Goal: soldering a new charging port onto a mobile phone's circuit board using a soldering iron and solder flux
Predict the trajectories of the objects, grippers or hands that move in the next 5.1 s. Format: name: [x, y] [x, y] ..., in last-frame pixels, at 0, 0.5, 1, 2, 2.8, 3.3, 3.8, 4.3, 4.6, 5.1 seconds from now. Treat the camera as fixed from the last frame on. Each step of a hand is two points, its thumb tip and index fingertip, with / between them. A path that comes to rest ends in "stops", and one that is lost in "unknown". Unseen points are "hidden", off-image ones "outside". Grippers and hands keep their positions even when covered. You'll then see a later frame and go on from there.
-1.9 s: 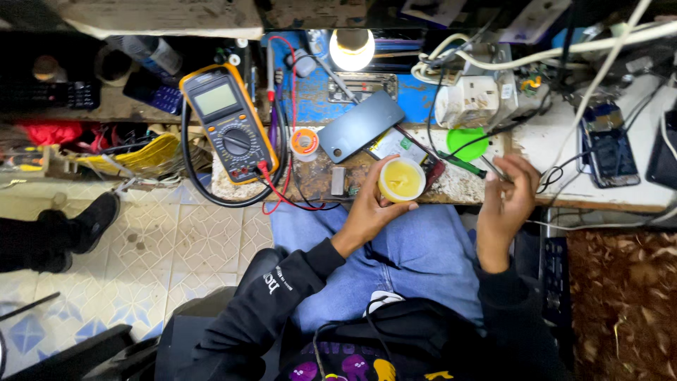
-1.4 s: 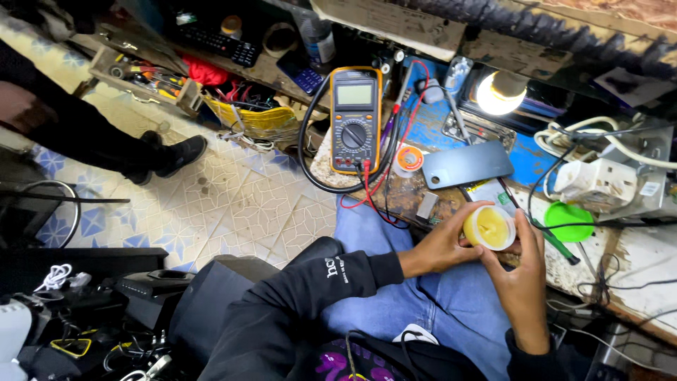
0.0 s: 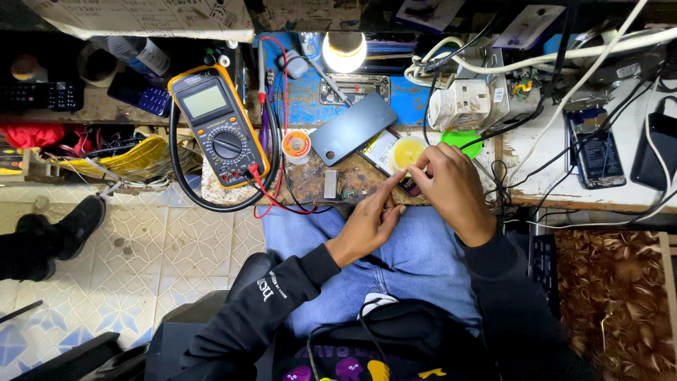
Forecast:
thin wooden applicator stick: [414, 159] [419, 162] [424, 165] [421, 161] [412, 195] stops
left hand: [403, 209]/[405, 169] [402, 212]/[405, 172] [403, 213]/[403, 171] [392, 200]/[401, 185] [396, 204]/[400, 189] stops
right hand: [409, 168]/[422, 167] [417, 168]/[427, 171] [433, 171]/[436, 167] [438, 166]/[439, 164] [432, 196]/[430, 195] stops

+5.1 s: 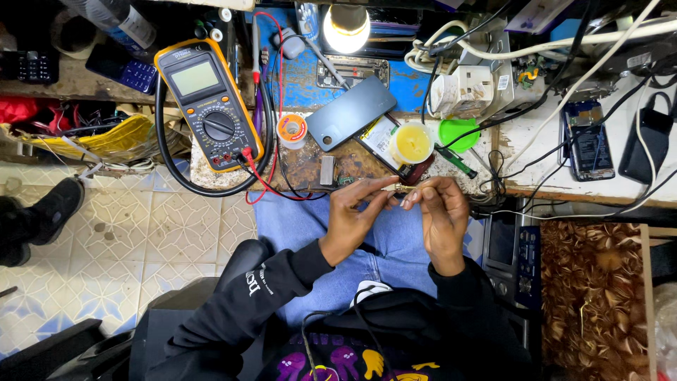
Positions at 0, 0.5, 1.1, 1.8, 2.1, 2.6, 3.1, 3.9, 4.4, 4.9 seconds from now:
small white connector with metal charging port: [391, 188] [390, 187] [391, 188] [390, 187] [390, 187] [390, 186] [389, 187] [394, 181] [405, 139] [398, 137]
thin wooden applicator stick: [408, 187] [408, 187] [410, 188] [412, 186] [412, 185] [412, 185] [410, 188] [428, 155] [420, 157] [419, 156]
left hand: [391, 192]/[396, 177] [388, 190]/[395, 175] [389, 190]/[397, 176] [386, 189]/[395, 176] [386, 189]/[395, 177] [385, 190]/[395, 177] [384, 190]/[394, 177] [395, 185]/[403, 173] [404, 141]/[410, 138] [398, 140]/[403, 137]
right hand: [427, 189]/[425, 186] [429, 188]/[426, 185] [432, 188]/[430, 184] [436, 188]/[436, 184] [436, 188]/[437, 185] [437, 188]/[437, 185] [436, 190]/[437, 187] [433, 153]/[437, 152] [425, 165]/[423, 158] [422, 157]/[432, 157]

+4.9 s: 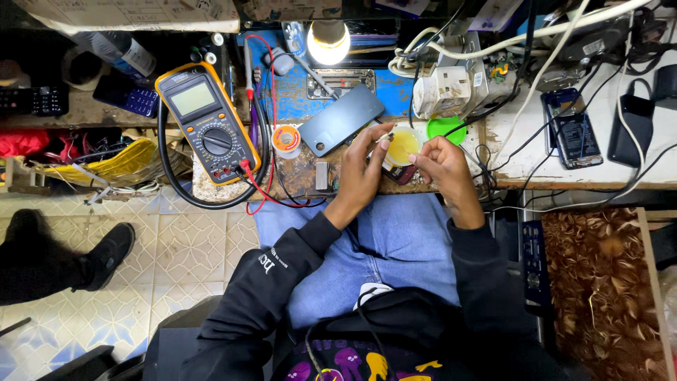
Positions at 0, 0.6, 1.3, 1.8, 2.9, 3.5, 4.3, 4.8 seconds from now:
small jar of yellow flux: [403, 146] [403, 146] [403, 146] [396, 147] [403, 161] [382, 195] [348, 213] [325, 165]
green jar lid: [446, 130] [446, 130] [472, 139] [408, 140] [407, 156] [396, 189] [357, 213] [337, 161]
small white connector with metal charging port: [386, 138] [374, 148] [374, 154] [375, 156] [376, 158] [335, 168] [314, 174] [245, 149]
left hand: [386, 140]/[391, 137] [373, 151]/[381, 145] [372, 158]/[378, 154] [374, 159]/[379, 155] [376, 160]/[382, 158] [339, 166]/[358, 161] [314, 180]/[331, 172] [245, 153]/[269, 143]
right hand: [413, 157]/[423, 156] [453, 144]/[462, 128] [467, 140]/[476, 137] [420, 145]/[416, 145] [385, 170]/[409, 162] [386, 202]/[396, 154] [347, 238]/[351, 186] [313, 181]/[314, 125]

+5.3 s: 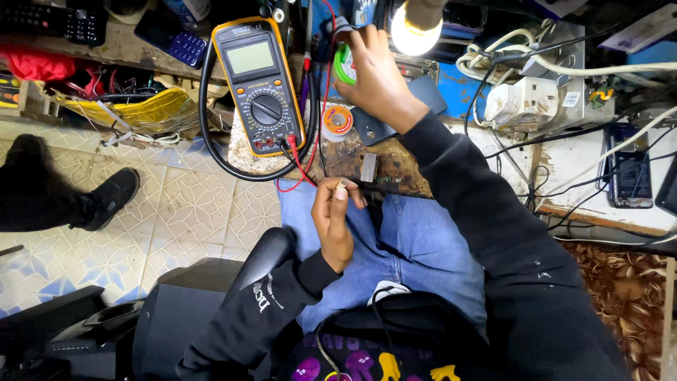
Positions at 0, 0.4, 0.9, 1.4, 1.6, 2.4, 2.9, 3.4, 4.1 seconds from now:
small jar of yellow flux: [348, 70] [342, 82] stops
small white connector with metal charging port: [343, 185] [342, 180] [354, 183] [359, 185] [361, 185] [364, 186] [355, 198] [404, 214] [410, 231]
small pale grey charger block: [342, 26] [342, 26] hidden hidden hidden [354, 35] [414, 208] [424, 257] [423, 275]
left hand: [339, 191]/[352, 190] [340, 187]/[354, 185] [352, 190]/[365, 190] [355, 191]/[365, 192] [358, 192]/[367, 193] [362, 191]/[371, 192] [359, 203]/[358, 196] [399, 219]/[412, 228] [408, 236]/[416, 241]
right hand: [338, 81]/[350, 45] [322, 89]/[336, 46] [347, 45]/[354, 45] [329, 31]/[331, 35] [329, 31]/[330, 27] [362, 57]/[373, 17] [392, 219]/[423, 192] [413, 287]/[420, 250] [533, 246]/[536, 237]

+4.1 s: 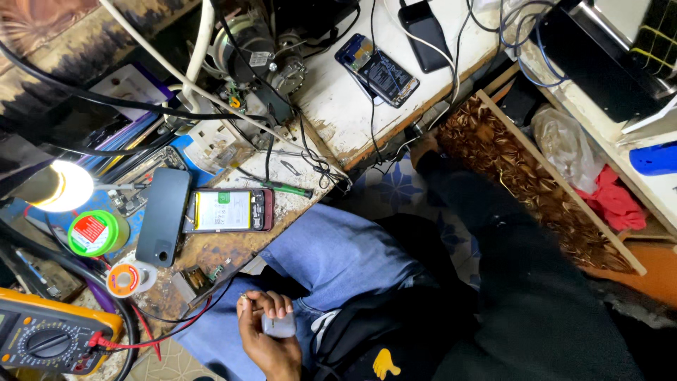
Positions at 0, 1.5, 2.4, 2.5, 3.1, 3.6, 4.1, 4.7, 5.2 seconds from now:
small white connector with metal charging port: [245, 297] [265, 284] [269, 281] [271, 281] [273, 284] [269, 286] [258, 297] [198, 314] [140, 347]
small pale grey charger block: [278, 325] [296, 316] [300, 314] [300, 313] [302, 314] [303, 311] [344, 215] [338, 120] [337, 121]
thin white USB cable: [410, 143] [437, 133] [385, 179] [386, 176] [387, 173] [413, 144] stops
left hand: [247, 302]/[258, 298] [267, 292]/[278, 290] [270, 289]/[282, 288] [271, 288]/[283, 288] [273, 289]/[284, 289] [269, 290]/[286, 288] [260, 304]/[274, 296] [197, 320]/[213, 306] [134, 359]/[159, 337]
right hand: [415, 151]/[413, 140] [413, 155]/[412, 156] [403, 185]/[391, 186] [400, 180]/[391, 185] [408, 173]/[392, 177] [348, 249]/[343, 249] [348, 234]/[340, 214] [339, 134]/[342, 108] [162, 283]/[138, 272]

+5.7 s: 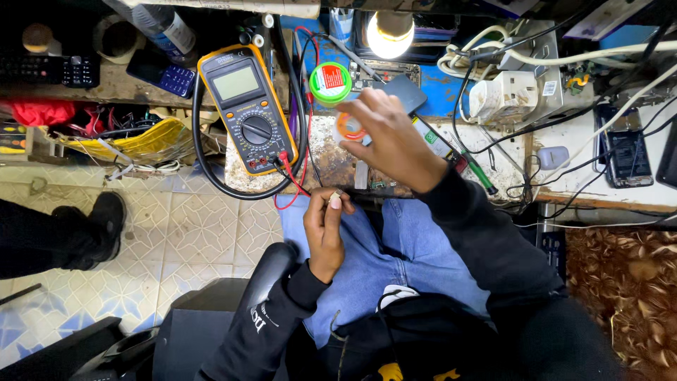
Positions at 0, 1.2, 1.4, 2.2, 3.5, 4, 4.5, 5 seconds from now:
small white connector with metal charging port: [335, 196] [402, 214] [405, 208] [414, 218] [406, 241] [410, 244] [405, 227] [399, 211]
orange and white solder wire spool: [350, 126] [414, 178] stops
soldering iron: hidden hidden hidden hidden hidden hidden outside [504, 266]
left hand: [333, 200]/[345, 200] [403, 218]/[411, 217] [407, 212]/[414, 213] [415, 221]/[419, 222] [408, 246]/[415, 244] [412, 249]/[418, 247] [405, 230]/[411, 234] [399, 211]/[402, 222]
right hand: [345, 146]/[332, 114] [408, 202]/[418, 194] [408, 199]/[419, 192] [413, 203]/[418, 206] unknown

